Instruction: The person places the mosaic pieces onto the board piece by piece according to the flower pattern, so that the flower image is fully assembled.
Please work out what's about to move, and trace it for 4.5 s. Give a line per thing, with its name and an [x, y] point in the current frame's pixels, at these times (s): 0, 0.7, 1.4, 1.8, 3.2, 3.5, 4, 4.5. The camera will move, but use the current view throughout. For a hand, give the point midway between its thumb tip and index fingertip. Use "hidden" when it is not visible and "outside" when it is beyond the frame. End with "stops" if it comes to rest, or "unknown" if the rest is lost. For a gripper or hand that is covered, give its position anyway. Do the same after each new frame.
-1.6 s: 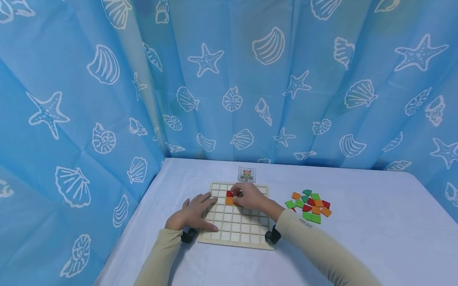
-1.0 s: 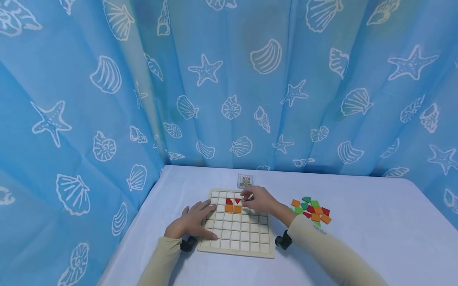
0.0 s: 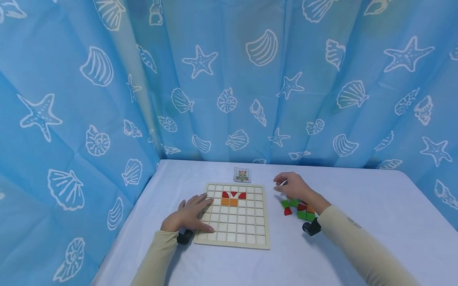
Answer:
orange square tile: [291, 196] [291, 196] [291, 196] [290, 195] [277, 188] [261, 190] [243, 200] [241, 203]
right hand: [276, 184] [289, 188] [288, 192] [288, 192] [276, 186] [261, 189] [246, 197] [245, 201]

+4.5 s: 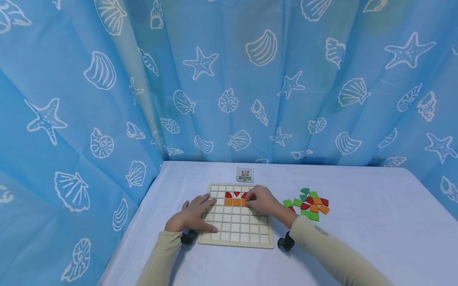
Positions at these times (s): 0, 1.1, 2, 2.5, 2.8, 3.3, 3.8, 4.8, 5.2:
right hand: [248, 201] [248, 201] [250, 200] [267, 197] [280, 198] [301, 198] [314, 204] [312, 206] [312, 199]

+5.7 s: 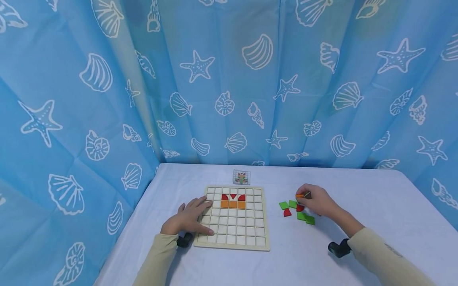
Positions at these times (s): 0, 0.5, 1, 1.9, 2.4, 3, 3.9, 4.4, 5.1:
orange square tile: [301, 196] [280, 192] [265, 187] [239, 200] [233, 207] [233, 209] stops
right hand: [297, 195] [278, 190] [264, 186] [240, 198] [235, 204] [235, 206] [235, 209] [235, 209] [256, 206]

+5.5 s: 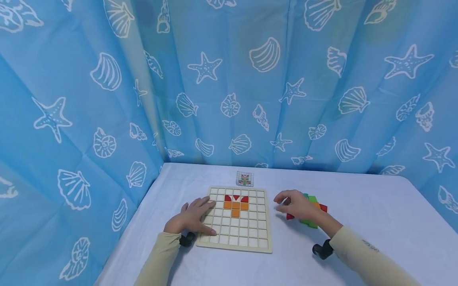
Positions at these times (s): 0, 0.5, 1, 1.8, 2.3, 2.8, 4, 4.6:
dark green quarter-circle tile: [303, 203] [303, 203] [303, 203] [301, 201] [298, 196] [291, 194] [240, 210] [227, 212]
right hand: [276, 203] [296, 196] [304, 199] [299, 201] [298, 195] [288, 193] [241, 204] [227, 206]

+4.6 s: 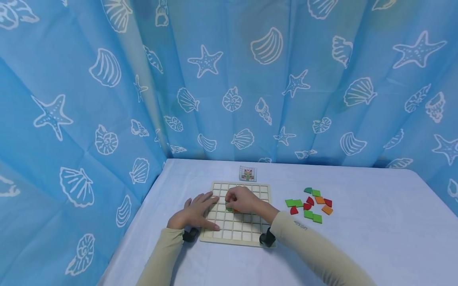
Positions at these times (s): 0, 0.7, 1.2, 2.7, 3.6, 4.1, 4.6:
right hand: [230, 202] [230, 204] [233, 199] [301, 189] [310, 188] [306, 187] [304, 185]

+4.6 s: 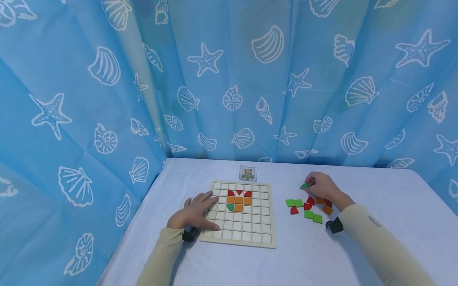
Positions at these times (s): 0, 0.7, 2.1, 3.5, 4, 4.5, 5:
dark green quarter-circle tile: [305, 186] [290, 188] [254, 205] [246, 209] stops
right hand: [305, 185] [288, 183] [255, 200] [249, 206] [250, 207] [254, 203] [275, 193]

